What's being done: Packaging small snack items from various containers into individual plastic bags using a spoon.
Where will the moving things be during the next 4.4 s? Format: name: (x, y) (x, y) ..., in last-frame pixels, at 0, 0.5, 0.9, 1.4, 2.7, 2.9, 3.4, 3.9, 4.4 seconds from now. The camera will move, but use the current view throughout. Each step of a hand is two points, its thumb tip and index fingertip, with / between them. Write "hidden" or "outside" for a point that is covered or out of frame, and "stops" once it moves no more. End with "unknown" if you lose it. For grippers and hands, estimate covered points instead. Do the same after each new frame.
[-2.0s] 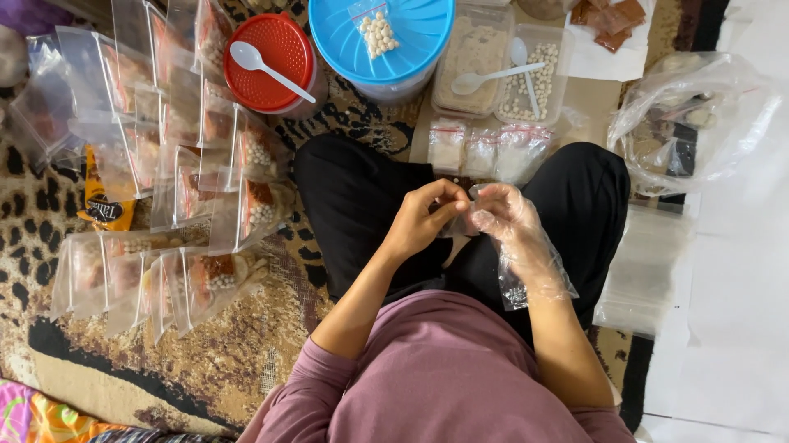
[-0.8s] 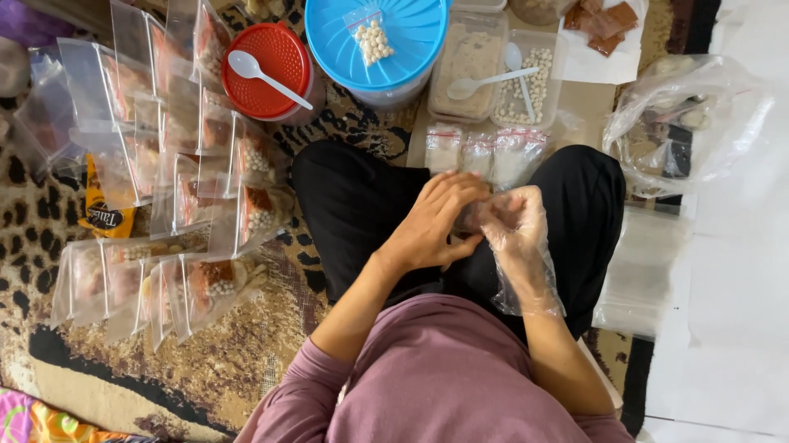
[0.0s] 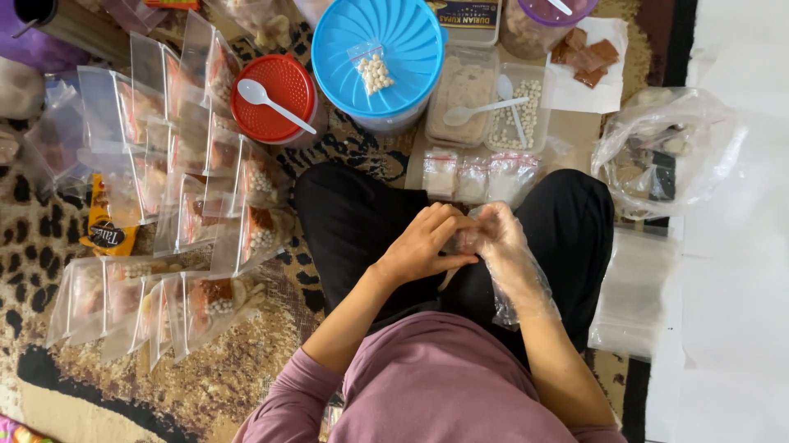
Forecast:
small zip bag for beige powder: (466, 240) (419, 187) (409, 166) (410, 163) (409, 153) (414, 145) stops
white plastic spoon: (481, 110) (481, 110) (481, 110) (481, 110) (481, 110) (475, 111) (469, 45) (467, 61) (466, 76)
clear rectangular container lid: (462, 96) (462, 96) (467, 95) (559, 73) (521, 102) stops
left hand: (478, 260)/(474, 227) (433, 201)/(423, 173) (421, 172)/(410, 153) (422, 168)/(412, 151) (420, 157)/(411, 138) (424, 148)/(414, 130) (430, 148)/(411, 134) (433, 148)/(410, 124) (431, 151)/(409, 125)
right hand: (457, 235)/(475, 219) (479, 184)/(487, 175) (482, 128)/(490, 136) (564, 122)/(567, 126) (559, 120)/(568, 131) (515, 92)/(521, 103) (491, 52)/(485, 47) (484, 73)/(481, 65) (482, 108)/(478, 98)

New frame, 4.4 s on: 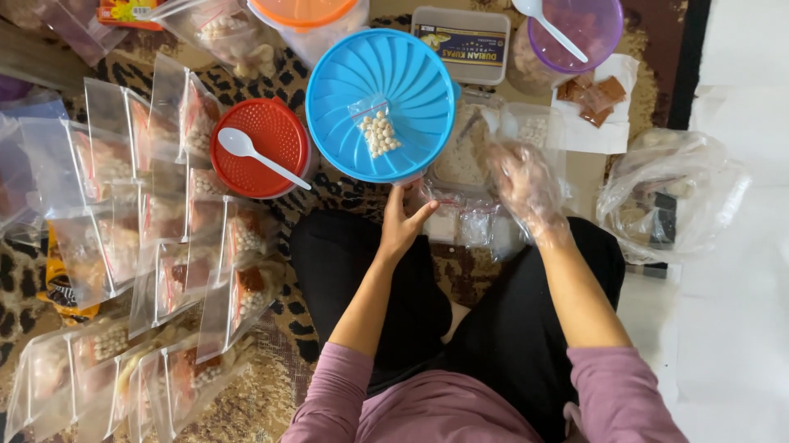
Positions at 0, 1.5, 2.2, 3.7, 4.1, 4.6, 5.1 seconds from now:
white plastic spoon: (476, 129) (490, 151) (481, 163) (493, 170) (499, 168) (480, 183) (448, 198)
left hand: (436, 203)/(410, 171) (438, 203)/(411, 168) (435, 203)/(413, 172) (439, 202)/(419, 176) stops
right hand: (492, 161)/(487, 149) (514, 137)/(497, 145) (493, 161)/(484, 159) (513, 165)/(506, 164) (530, 163)/(519, 164) (515, 166)/(503, 169) (451, 195)/(455, 188)

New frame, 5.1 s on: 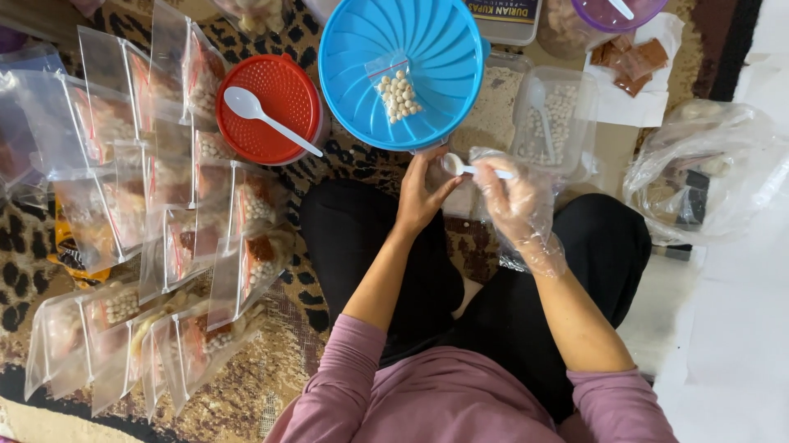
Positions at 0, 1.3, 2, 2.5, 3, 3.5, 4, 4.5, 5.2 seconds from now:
white plastic spoon: (475, 170) (506, 152) (505, 153) (524, 132) (516, 138) (472, 167) (518, 142) (516, 139) (527, 142)
right hand: (477, 166)/(481, 160) (548, 136)/(533, 139) (550, 143)/(525, 143) (551, 133)/(537, 128) (553, 137)/(536, 134) (487, 161)/(480, 159) (567, 138)/(543, 136) (546, 133)/(530, 132) (573, 141)/(552, 138)

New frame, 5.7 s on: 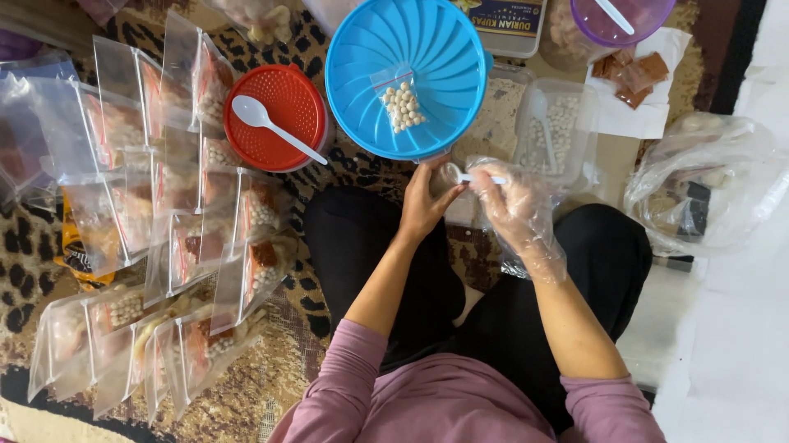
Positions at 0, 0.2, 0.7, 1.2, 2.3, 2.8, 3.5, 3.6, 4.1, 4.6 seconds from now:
white plastic spoon: (472, 178) (482, 174) (513, 147) (521, 150) (497, 165) (517, 139) (512, 163) (482, 176) (513, 146) (527, 147)
right hand: (480, 171)/(474, 165) (494, 166)/(487, 163) (533, 149)/(524, 145) (562, 148)/(542, 146) (542, 154)/(519, 156) (530, 137)/(523, 136) (555, 152)/(534, 155) (491, 167)/(487, 168) (544, 141)/(529, 140) (575, 143)/(551, 142)

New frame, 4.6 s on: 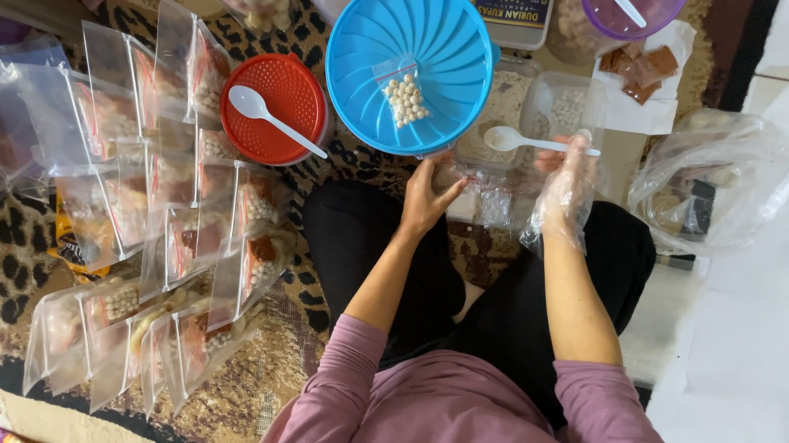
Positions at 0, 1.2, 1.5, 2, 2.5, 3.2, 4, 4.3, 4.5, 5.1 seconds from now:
small zip bag for beige powder: (446, 170) (454, 183) (482, 179) (505, 174) (532, 213) (519, 297) (517, 295) (522, 301) stops
white plastic spoon: (534, 143) (513, 139) stops
left hand: (468, 183)/(450, 153) (453, 174)/(453, 172) (477, 164)/(476, 164) (495, 155)/(496, 157) (546, 223)/(535, 208) (524, 313)/(521, 291) (525, 308)/(502, 295) (531, 298)/(523, 285) (529, 292)/(525, 279) (517, 290)/(516, 280)
right hand: (583, 139)/(558, 138) (552, 177)/(579, 155) (532, 187)/(541, 191) (536, 193)/(549, 143) (557, 192)/(560, 189) (549, 291)/(553, 296) (548, 289)/(556, 291) (547, 304)/(550, 292) (538, 298)/(543, 295) (535, 294)/(539, 297)

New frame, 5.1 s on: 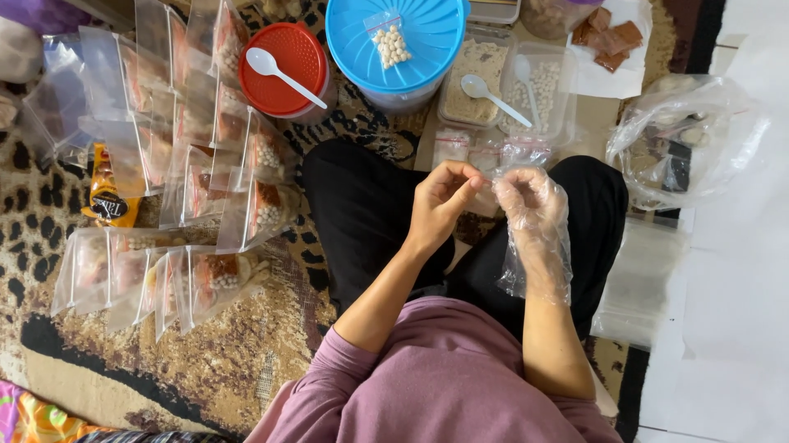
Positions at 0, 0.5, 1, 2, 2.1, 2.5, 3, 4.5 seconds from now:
small zip bag for beige powder: (485, 192) (482, 195) (480, 200) (382, 36) (385, 30) (387, 36) (345, 22) (331, 26)
left hand: (480, 179)/(480, 175) (481, 177)/(480, 175) (488, 190)/(484, 186) (380, 33)/(355, 22) (387, 20)/(355, 15) (393, 20)/(371, 24) (353, 19)/(353, 16) (507, 170)/(504, 171)
right hand: (495, 180)/(499, 186) (492, 181)/(495, 187) (484, 191)/(490, 194) (501, 174)/(501, 165) (495, 170)/(495, 164) (487, 152)/(484, 159) (500, 178)/(496, 162) (658, 145)/(629, 122)

